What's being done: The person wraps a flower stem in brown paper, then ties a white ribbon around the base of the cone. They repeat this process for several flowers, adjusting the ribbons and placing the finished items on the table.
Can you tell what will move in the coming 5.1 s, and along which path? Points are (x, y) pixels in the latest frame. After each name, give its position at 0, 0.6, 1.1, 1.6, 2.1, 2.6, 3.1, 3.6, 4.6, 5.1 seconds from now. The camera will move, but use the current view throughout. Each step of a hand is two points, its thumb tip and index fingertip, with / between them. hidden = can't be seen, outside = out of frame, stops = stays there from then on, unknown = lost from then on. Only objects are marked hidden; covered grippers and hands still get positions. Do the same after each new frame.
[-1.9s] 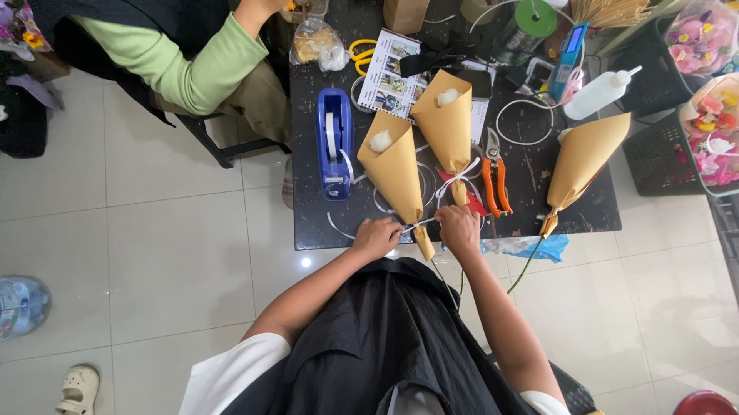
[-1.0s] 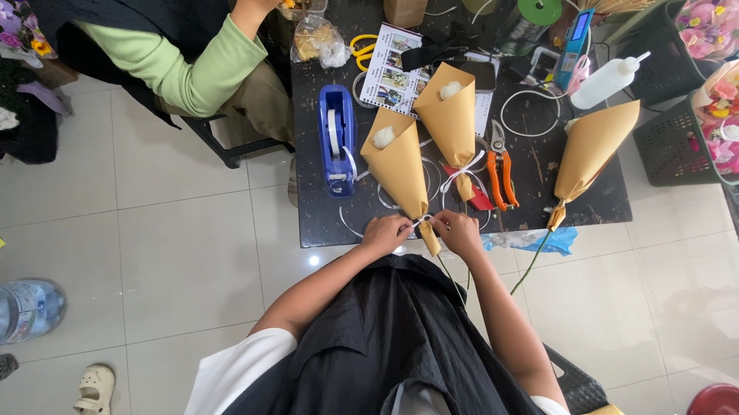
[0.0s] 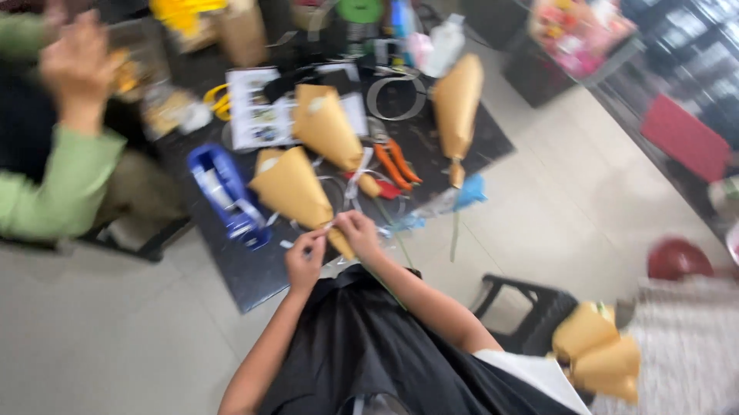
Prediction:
left hand: (322, 237)/(320, 251) (315, 234)/(320, 233) (320, 235)/(319, 227) (323, 234)/(321, 229) (323, 233)/(324, 232) stops
right hand: (339, 214)/(336, 220) (331, 219)/(328, 215) (332, 223)/(326, 213) (329, 232)/(332, 228) (331, 234)/(332, 232) (325, 239)/(329, 231) (328, 240)/(333, 237) (328, 238)/(332, 233) (334, 237)/(338, 232) (335, 241)/(333, 228)

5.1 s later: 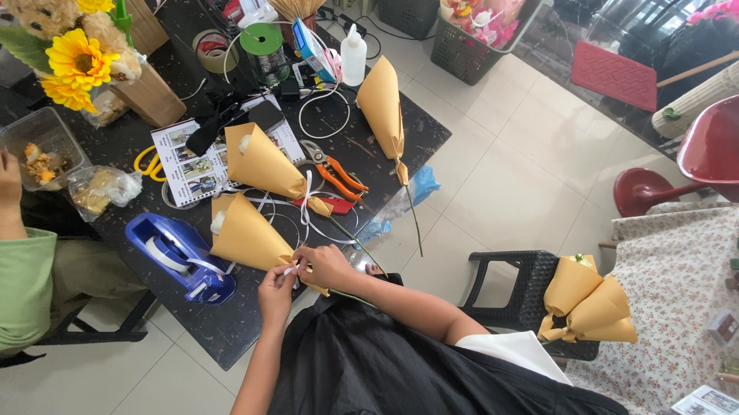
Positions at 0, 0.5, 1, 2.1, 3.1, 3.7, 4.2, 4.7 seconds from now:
white flower in brown paper cone: (249, 237) (248, 237) (246, 236) (256, 230) (253, 232) (256, 226) (275, 170) (296, 151)
white ribbon: (292, 267) (294, 271) (292, 270) (304, 259) (303, 262) (309, 253) (333, 211) (333, 189)
white ribbon: hidden hidden hidden (276, 214) (276, 214) (276, 214) (276, 214) (265, 224)
left hand: (295, 270)/(292, 265) (297, 273)/(296, 268) (293, 273)/(293, 269) (289, 276)/(292, 283) (331, 316)/(332, 300) (267, 286)/(269, 280) (284, 266)/(284, 254) (288, 260)/(288, 259)
right hand: (302, 274)/(296, 261) (300, 270)/(303, 265) (300, 268)/(301, 265) (313, 238)/(316, 228) (330, 270)/(324, 269) (350, 283)/(352, 276) (367, 241)/(369, 234) (360, 225)/(364, 220)

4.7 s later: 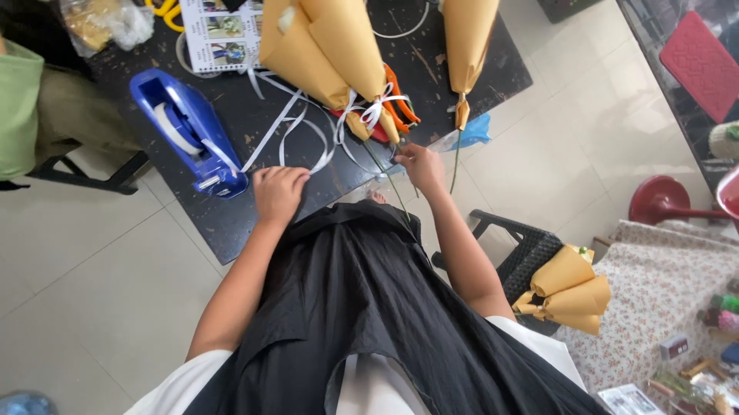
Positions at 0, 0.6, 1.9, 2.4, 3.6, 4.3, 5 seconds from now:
white flower in brown paper cone: (468, 39) (466, 33) (272, 130) (277, 132) (280, 131) (276, 128) (284, 121)
white ribbon: (294, 129) (264, 121) (277, 219) (301, 206) (317, 185) (343, 188) (348, 192)
left hand: (308, 175)/(308, 174) (237, 148)/(235, 145) (277, 216)/(277, 216) (308, 200)/(308, 198) (294, 206)/(293, 204) (336, 198)/(338, 182) (339, 190)/(335, 171)
right hand: (394, 159)/(400, 155) (447, 105)/(462, 103) (332, 180)/(327, 171) (341, 174)/(336, 172) (340, 158)/(335, 154) (344, 182)/(342, 172) (351, 185)/(342, 167)

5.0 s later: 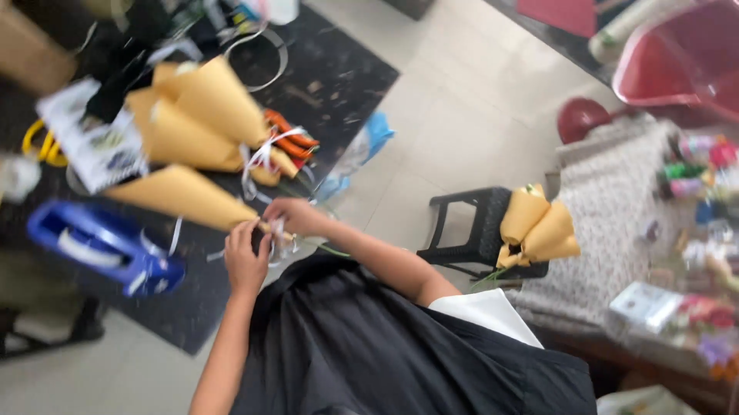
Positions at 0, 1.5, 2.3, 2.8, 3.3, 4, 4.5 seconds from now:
white ribbon: (275, 232) (277, 218) (280, 214) (284, 214) (282, 211) (285, 220) (278, 232)
left hand: (269, 235)/(258, 220) (176, 302)/(183, 298) (178, 314)/(175, 320) (185, 304)/(178, 308) (189, 292)/(191, 289) (198, 270)/(196, 258) (271, 226)/(270, 225)
right hand: (280, 225)/(265, 213) (262, 217)/(264, 212) (266, 208)/(267, 205) (272, 206)/(271, 198) (269, 201)/(271, 197) (275, 210)/(275, 206) (275, 232)/(268, 217)

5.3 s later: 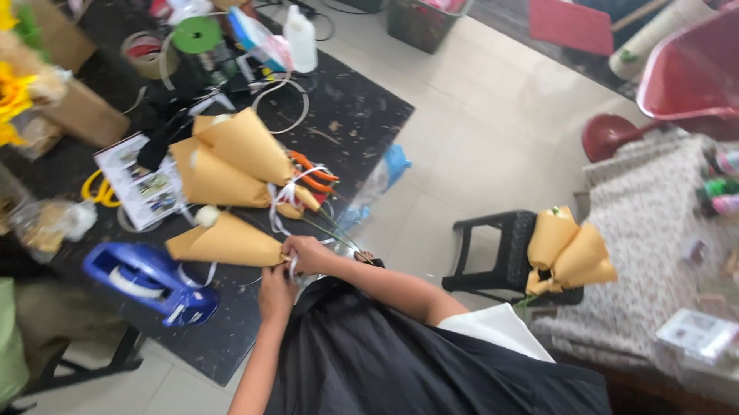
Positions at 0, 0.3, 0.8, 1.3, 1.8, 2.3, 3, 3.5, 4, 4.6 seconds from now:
white flower in brown paper cone: (231, 242) (226, 246) (226, 249) (240, 230) (235, 231) (228, 233) (225, 232) (227, 231) (216, 225) (226, 236)
white ribbon: (292, 265) (287, 265) (283, 274) (289, 258) (284, 260) (278, 258) (281, 252) (280, 253) (275, 233) (300, 255)
left hand: (293, 278)/(288, 267) (281, 278)/(276, 273) (270, 292)/(269, 289) (262, 303)/(265, 302) (253, 324)/(256, 324) (235, 302)/(236, 304) (262, 275)/(259, 263) (255, 263)/(248, 249) (278, 247)/(274, 236) (307, 254)/(294, 249)
right hand: (285, 270)/(286, 251) (285, 266)/(285, 254) (293, 257)/(278, 256) (307, 226)/(290, 222) (291, 212)/(287, 215) (296, 216)/(295, 217) (284, 216)/(280, 215) (281, 221)/(273, 221) (287, 249)/(291, 239) (272, 263)/(269, 263)

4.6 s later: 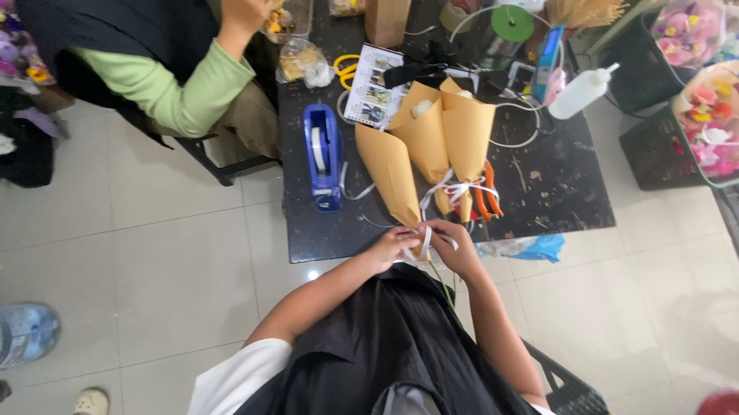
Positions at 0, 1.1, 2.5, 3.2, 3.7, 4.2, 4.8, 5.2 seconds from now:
white flower in brown paper cone: (390, 175) (370, 187) (382, 174) stops
white ribbon: (425, 240) (418, 239) (420, 223) (405, 212) (417, 214) (403, 211) (401, 217) (402, 217)
left hand: (421, 242)/(412, 228) (409, 240)/(408, 235) (408, 221)/(404, 235) (402, 208)/(404, 211) (408, 224)/(406, 220) (407, 215)/(410, 212) (412, 220)/(413, 215) (414, 219)/(412, 215)
right hand: (419, 229)/(415, 227) (420, 235)/(417, 231) (429, 220)/(422, 211) (423, 214)/(419, 201) (414, 212)/(409, 201) (415, 216)/(411, 204) (409, 223)/(411, 214) (413, 221)/(418, 219)

